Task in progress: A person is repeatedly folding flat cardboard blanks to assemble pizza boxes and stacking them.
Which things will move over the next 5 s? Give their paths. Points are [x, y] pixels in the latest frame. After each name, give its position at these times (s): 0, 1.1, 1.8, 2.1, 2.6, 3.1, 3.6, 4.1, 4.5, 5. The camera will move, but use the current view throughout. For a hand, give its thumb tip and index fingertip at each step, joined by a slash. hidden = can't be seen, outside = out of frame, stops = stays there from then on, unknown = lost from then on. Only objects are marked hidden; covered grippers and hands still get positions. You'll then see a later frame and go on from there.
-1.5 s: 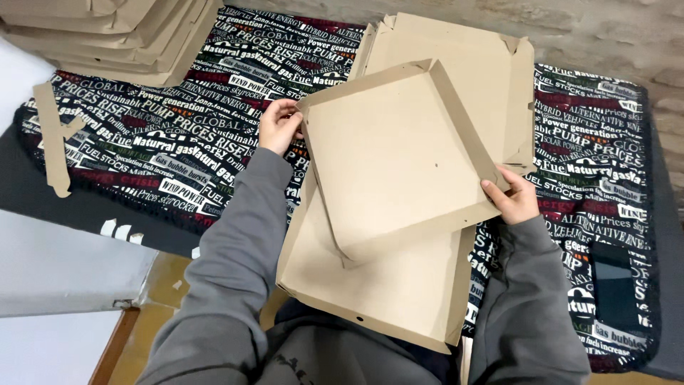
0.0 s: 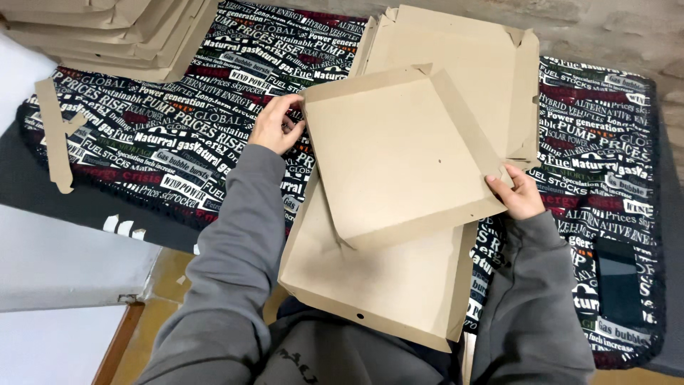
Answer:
cardboard pizza box half: [400, 156] [401, 148] [446, 84] [453, 80] [453, 80] [453, 80] [453, 80] [453, 80] [453, 80] hidden
cardboard pizza box half: [376, 269] [376, 269] [381, 244] [380, 243] [382, 251] [392, 224] [420, 120] [406, 98] [423, 93] [452, 67]
left hand: [301, 123]/[302, 100] [292, 106]/[280, 86] [338, 151]/[336, 140] [329, 151]/[335, 144] [335, 153]/[338, 149] [323, 128]/[326, 126] [297, 107]/[298, 106] [311, 120]/[310, 123] [330, 122]/[328, 125] [354, 91]/[350, 92]
right hand: [488, 175]/[491, 164] [490, 181]/[501, 155] [520, 146]/[528, 142] [484, 163]/[489, 151] [475, 191]/[472, 184] [498, 172]/[496, 160] [542, 161]/[512, 153] [477, 173]/[488, 151] [478, 175]/[488, 153] [514, 144]/[546, 111]

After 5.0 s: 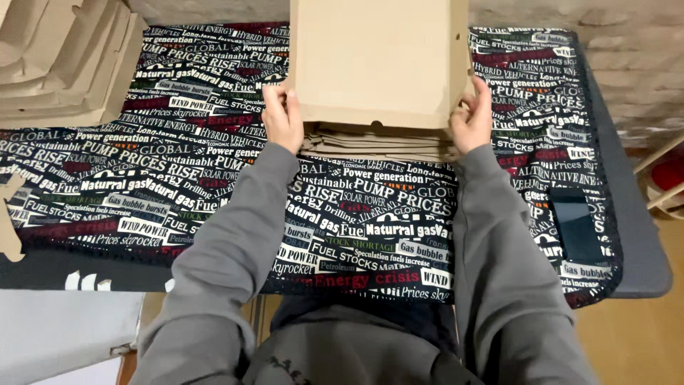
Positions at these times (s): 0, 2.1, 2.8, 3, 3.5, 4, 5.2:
cardboard pizza box half: hidden hidden [357, 240] [352, 244] [278, 25] [370, 49] [373, 112]
left hand: [289, 93]/[286, 95] outside [269, 308]/[282, 283] [256, 287]/[268, 275] [161, 121]/[175, 110] [281, 123]/[280, 107] [278, 156]/[279, 130]
right hand: [456, 114]/[475, 76] [423, 133]/[426, 115] [422, 129]/[425, 113] [423, 129]/[425, 114] [445, 108]/[447, 94] [438, 129]/[438, 121] [488, 84]/[455, 78]

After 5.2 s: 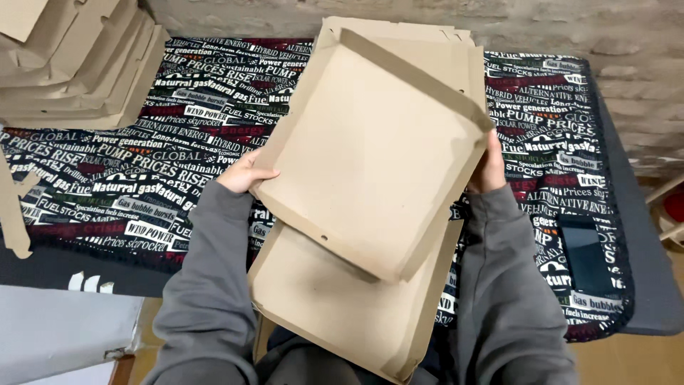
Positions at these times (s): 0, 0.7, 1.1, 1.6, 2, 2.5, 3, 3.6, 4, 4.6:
cardboard pizza box half: [374, 155] [355, 185] [366, 148] [363, 100] [381, 92] [365, 65] [365, 65] [365, 65] [365, 65] hidden
cardboard pizza box half: [347, 294] [347, 294] [347, 294] [347, 294] [344, 264] [347, 195] [373, 102] [376, 104] [367, 109] [386, 86]
left hand: [284, 175]/[286, 150] [273, 179]/[280, 154] [277, 164]/[277, 137] [277, 137]/[284, 134] [311, 179]/[310, 165] [267, 140]/[271, 126] [298, 157]/[301, 136] [304, 165]/[299, 132] [301, 154]/[295, 131] [306, 135]/[304, 109]
right hand: [492, 118]/[461, 110] [461, 172]/[453, 170] [474, 148]/[485, 127] [439, 159]/[441, 158] [471, 137]/[473, 142] [461, 140]/[451, 139] [447, 146]/[460, 129] [467, 134]/[462, 131] [454, 142]/[445, 132] [457, 146]/[488, 111]

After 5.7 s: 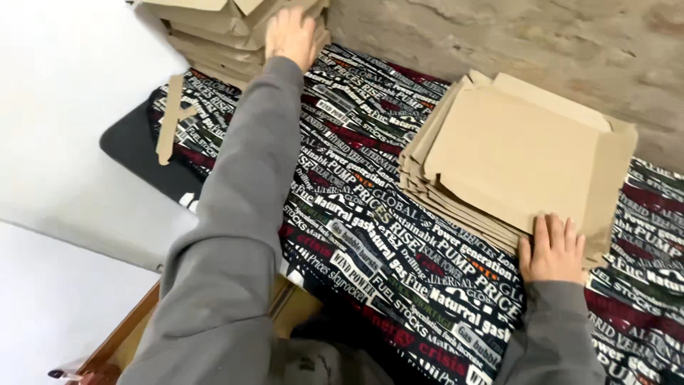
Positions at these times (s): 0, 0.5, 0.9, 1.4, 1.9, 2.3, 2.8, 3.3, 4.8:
cardboard pizza box half: hidden hidden hidden outside [335, 115] [326, 186] [331, 161] [319, 64] [547, 161]
cardboard pizza box half: hidden hidden hidden hidden hidden [391, 200] [314, 229] [314, 229] [329, 181]
right hand: [522, 240]/[538, 217] [523, 241]/[536, 218] [522, 241]/[533, 220] [525, 244]/[536, 223] [529, 245]/[543, 225] [522, 243]/[537, 223] [520, 242]/[536, 222] [529, 247]/[544, 227] [599, 229]/[609, 221]

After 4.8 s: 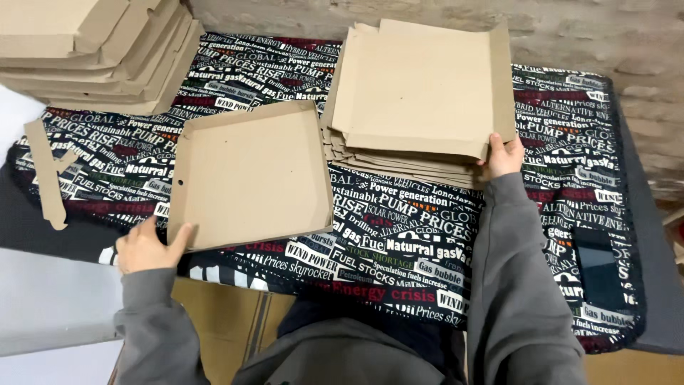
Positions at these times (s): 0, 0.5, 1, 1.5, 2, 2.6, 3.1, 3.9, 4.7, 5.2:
cardboard pizza box half: [425, 88] [443, 86] [443, 86] [443, 86] [443, 86] [443, 86] [443, 86] [443, 86] [443, 86] hidden
cardboard pizza box half: [252, 174] [245, 166] [325, 171] [387, 156] [385, 163] [391, 150] [369, 97] [388, 96] [354, 160] [413, 100]
left hand: [190, 228]/[152, 218] [152, 221]/[155, 208] [206, 184]/[215, 173] [295, 138]/[305, 132] [288, 142]/[294, 136] [285, 139]/[291, 132] [271, 134]/[277, 124] [303, 152]/[295, 131] [248, 135]/[252, 133] [237, 126]/[259, 130]
right hand: [494, 132]/[500, 123] [460, 145]/[473, 126] [454, 153]/[451, 131] [501, 159]/[495, 156] [505, 155]/[496, 150] [508, 144]/[499, 151] [449, 172]/[445, 158] [454, 165]/[456, 164] [445, 183]/[441, 176] [482, 155]/[486, 148]

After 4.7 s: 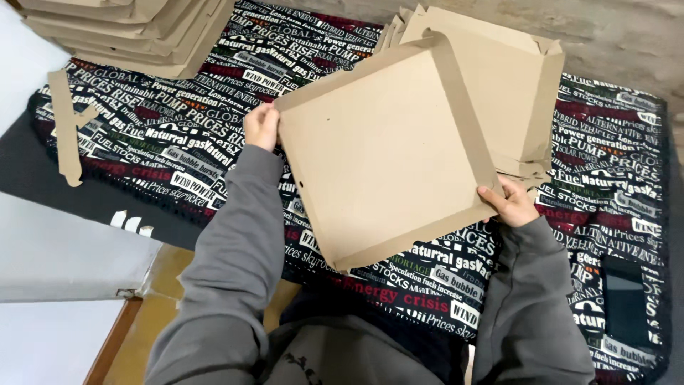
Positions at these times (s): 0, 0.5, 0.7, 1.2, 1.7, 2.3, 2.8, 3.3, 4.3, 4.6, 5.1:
cardboard pizza box half: [385, 152] [456, 97] [459, 99] [463, 97] [475, 87] stops
cardboard pizza box half: hidden hidden hidden hidden hidden hidden hidden hidden [216, 54] [284, 181] [248, 157]
left hand: [280, 112]/[283, 110] [272, 101]/[293, 109] [299, 110]/[309, 117] [320, 128]/[317, 121] [319, 131]/[318, 123] [313, 123]/[308, 112] outside unknown
right hand: [479, 189]/[476, 181] [523, 165]/[529, 158] [524, 167]/[531, 161] [500, 172]/[560, 143] [498, 165]/[514, 148] [491, 166]/[503, 154] [452, 187]/[449, 176] [450, 186]/[447, 175] [451, 192]/[449, 178] [446, 193]/[447, 176] [446, 193]/[447, 176]

